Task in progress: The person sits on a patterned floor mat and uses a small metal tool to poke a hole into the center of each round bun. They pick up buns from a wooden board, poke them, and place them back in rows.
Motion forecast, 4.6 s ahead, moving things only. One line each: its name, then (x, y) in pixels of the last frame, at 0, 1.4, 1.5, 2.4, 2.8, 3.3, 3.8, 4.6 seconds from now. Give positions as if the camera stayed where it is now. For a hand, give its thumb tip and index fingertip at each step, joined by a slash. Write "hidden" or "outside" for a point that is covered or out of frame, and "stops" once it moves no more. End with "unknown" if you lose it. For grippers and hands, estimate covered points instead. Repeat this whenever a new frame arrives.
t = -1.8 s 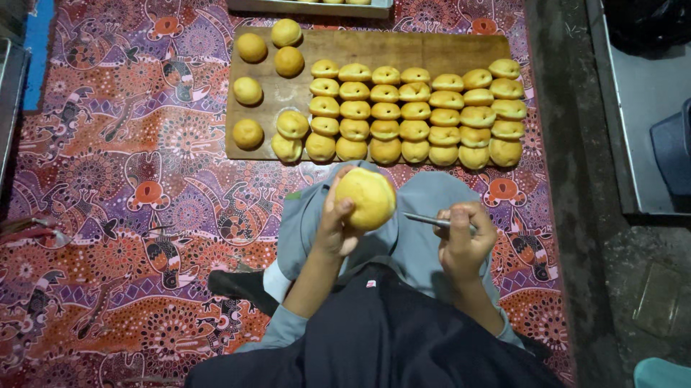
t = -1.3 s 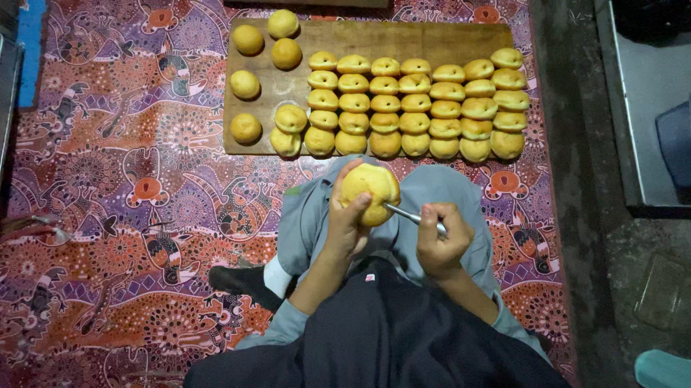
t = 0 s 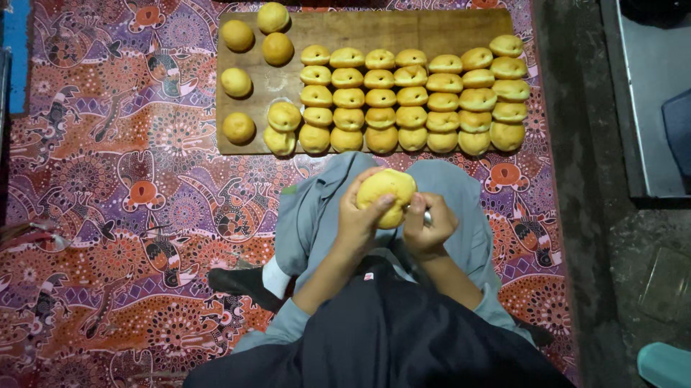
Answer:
small metal poking tool: (422, 214) (412, 196) (412, 195) (409, 200) (417, 206) (483, 217) (481, 217) hidden
large creased yellow bun: (385, 197) (379, 191) (379, 191) (378, 202) (387, 207) (367, 192) (377, 201) (392, 214)
left hand: (392, 196)/(384, 169) (377, 186)/(375, 161) (375, 185)/(373, 161) (363, 176)/(376, 170) (401, 236)/(394, 178) (329, 177)/(383, 174) (362, 218)/(385, 177) (407, 248)/(398, 185)
right hand: (416, 194)/(414, 198) (414, 177)/(411, 185) (413, 176)/(410, 186) (407, 181)/(404, 194) (423, 189)/(428, 191) (499, 198)/(497, 204) (496, 198)/(493, 204) (405, 218)/(417, 216)

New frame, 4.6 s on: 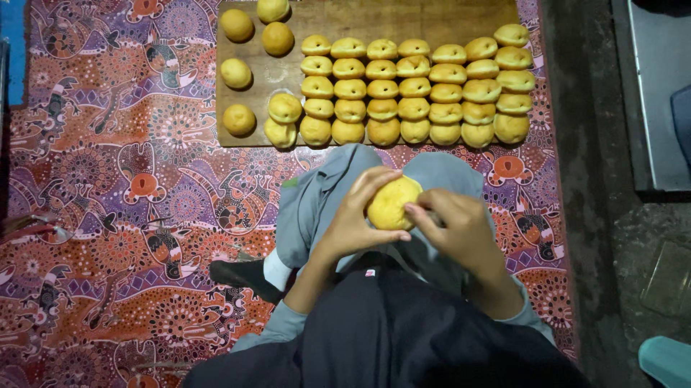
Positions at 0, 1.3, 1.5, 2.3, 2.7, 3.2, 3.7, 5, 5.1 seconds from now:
small metal poking tool: hidden (403, 205) (404, 204) (449, 179) (437, 179) (427, 187) outside (389, 156) (385, 157)
large creased yellow bun: (393, 204) (389, 201) (390, 198) (398, 207) (398, 209) (394, 225) (670, 170) hidden hidden
golden-brown round bun: (278, 38) (278, 38) (278, 38) (278, 38) (278, 38) (278, 38) (278, 38) (278, 38) (261, 44)
left hand: (408, 238)/(400, 174) (403, 230)/(399, 169) (402, 227)/(397, 168) (385, 199)/(414, 184) (380, 186)/(415, 189) (396, 228)/(398, 189) (374, 198)/(382, 196) (256, 53)/(255, 64) (265, 54)/(257, 67)
right hand: (407, 207)/(419, 206) (397, 214)/(408, 205) (407, 214)/(418, 205) (440, 216)/(442, 192) (424, 211)/(427, 191) (418, 228)/(416, 202) (659, 177)/outside (391, 158)/(392, 155) (385, 153)/(386, 155)

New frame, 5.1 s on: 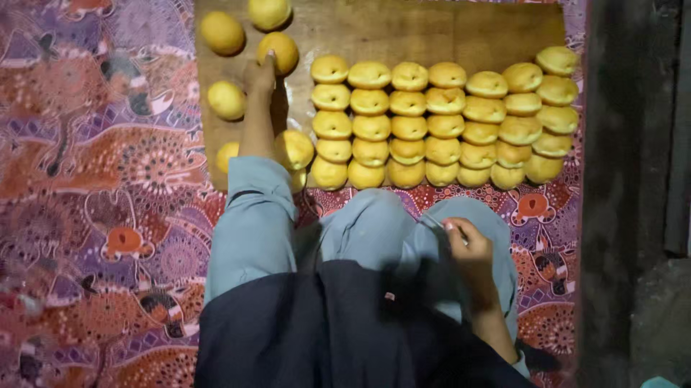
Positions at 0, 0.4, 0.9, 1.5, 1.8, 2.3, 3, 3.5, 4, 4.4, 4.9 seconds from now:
small metal poking tool: (448, 230) (403, 219) (407, 295) (466, 359) (474, 358) (454, 311) (420, 233) (375, 237) (378, 234) (384, 224) (417, 201)
golden-brown round bun: (279, 53) (286, 118) (354, 308) (442, 376) (446, 368) (432, 337) (316, 196) (298, 102) (297, 111) stops
pale yellow round bun: (270, 11) (270, 11) (270, 11) (270, 11) (270, 11) (270, 11) (270, 11) (270, 11) (270, 11) outside (364, 62)
left hand: (273, 49)/(261, 63) (267, 117)/(267, 103) (328, 272)/(336, 248) (431, 324)/(436, 312) (431, 316)/(437, 305) (408, 290)/(416, 281) (325, 201)/(312, 160) (292, 118)/(311, 93) (283, 5)/outside outside/(292, 7) (338, 58)/(327, 37)
right hand: (450, 227)/(448, 225) (410, 219)/(406, 217) (420, 292)/(419, 292) (472, 344)/(466, 341) (464, 345)/(467, 346) (443, 301)/(443, 302) (434, 219)/(429, 219) (388, 224)/(387, 231) (383, 227)/(385, 229) (387, 232)/(386, 224) (428, 201)/(420, 202)

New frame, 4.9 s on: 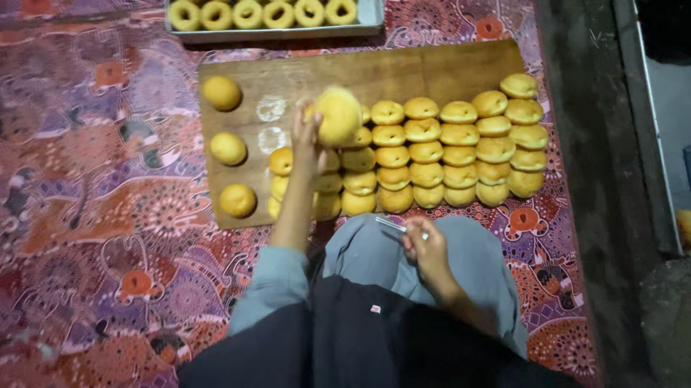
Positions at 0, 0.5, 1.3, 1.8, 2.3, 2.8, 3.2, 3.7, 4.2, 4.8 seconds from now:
small metal poking tool: (401, 227) (399, 286) outside outside outside (417, 325) (376, 263) (452, 215) (419, 230) (378, 286)
pale yellow round bun: (336, 116) (354, 294) (429, 383) outside outside (408, 344) (327, 260) (286, 142) (285, 128) (285, 128)
golden round bun: (236, 200) (236, 200) (236, 200) (236, 200) (236, 200) (236, 200) (236, 200) (236, 200) (244, 199) (335, 268)
left hand: (317, 116)/(308, 100) (329, 265)/(337, 243) (397, 331)/(414, 306) (427, 355)/(442, 334) (408, 352)/(425, 328) (386, 295)/(392, 286) (334, 261)/(323, 229) (284, 145)/(287, 131) (251, 206)/(217, 207) (310, 263)/(319, 248)
right hand: (410, 226)/(404, 228) (412, 282)/(415, 283) outside outside outside (431, 370)/(433, 362) (383, 260)/(386, 255) (464, 215)/(465, 215) (427, 232)/(429, 229) (388, 284)/(387, 285)

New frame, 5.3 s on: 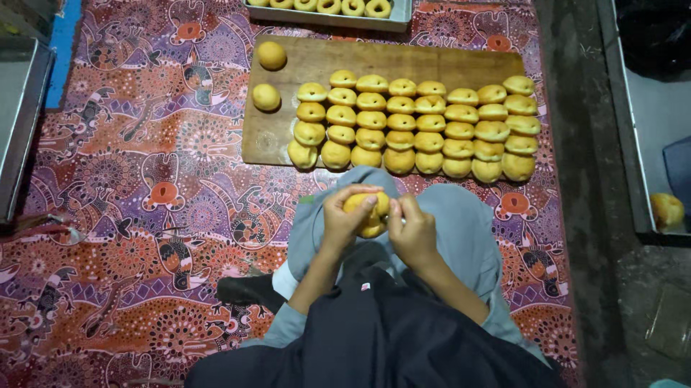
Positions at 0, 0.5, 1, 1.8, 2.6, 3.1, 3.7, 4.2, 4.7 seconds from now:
small metal poking tool: (394, 219) (406, 224) (403, 226) (376, 195) (402, 167) (415, 165) (378, 170) (400, 192) (436, 224)
golden round bun: (367, 211) (375, 219) (376, 221) (353, 199) (292, 90) (311, 74) stops
yellow round bun: (266, 97) (266, 97) (266, 97) (266, 97) (266, 97) (266, 97) (272, 116) (359, 176) (404, 216)
left hand: (372, 199)/(374, 193) (360, 190)/(378, 193) (362, 197)/(376, 199) (372, 212)/(353, 184) (291, 102)/(288, 85) (297, 75)/(300, 60) (267, 111)/(251, 106) (343, 159)/(349, 153) (410, 206)/(410, 197)
right hand: (392, 201)/(396, 208) (397, 210)/(401, 217) (401, 212)/(404, 217) (366, 183)/(371, 190) (409, 153)/(410, 165) (423, 154)/(421, 162) (386, 162)/(385, 165) (409, 189)/(407, 191) (439, 206)/(435, 218)

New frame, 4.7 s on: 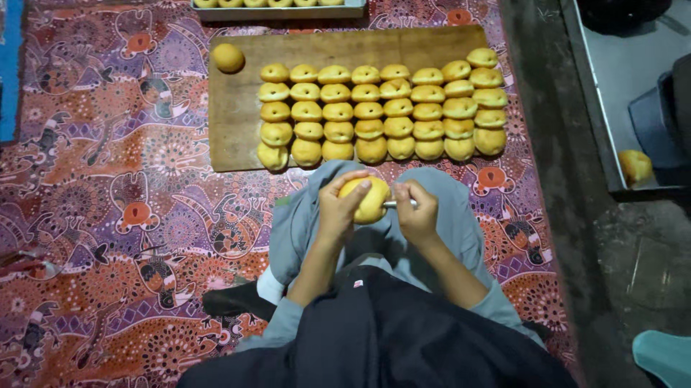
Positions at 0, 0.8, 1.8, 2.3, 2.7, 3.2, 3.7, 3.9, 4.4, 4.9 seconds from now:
small metal poking tool: (396, 204) (404, 176) (420, 160) (413, 178) (401, 176) (376, 150) (404, 213) (414, 208) (404, 194) (400, 205)
yellow round bun: (365, 199) (382, 188) (421, 57) (422, 63) stops
golden round bun: (228, 57) (228, 57) (228, 57) (207, 54) (223, 59) (334, 149) (377, 200) (377, 197) (380, 199) (381, 212)
left hand: (369, 188)/(369, 179) (369, 166)/(380, 167) (410, 64)/(425, 41) (217, 50)/(192, 42) (227, 56)/(209, 58) (314, 126)/(321, 122) (387, 188)/(386, 181) (385, 180)/(389, 176) (375, 179)/(379, 175) (378, 187)/(381, 185)
right hand: (397, 185)/(395, 198) (395, 162)/(398, 172) (431, 155)/(432, 159) (422, 171)/(422, 179) (410, 169)/(411, 175) (383, 152)/(384, 153) (395, 198)/(398, 203) (418, 194)/(415, 200) (394, 179)/(396, 185) (391, 189)/(394, 193)

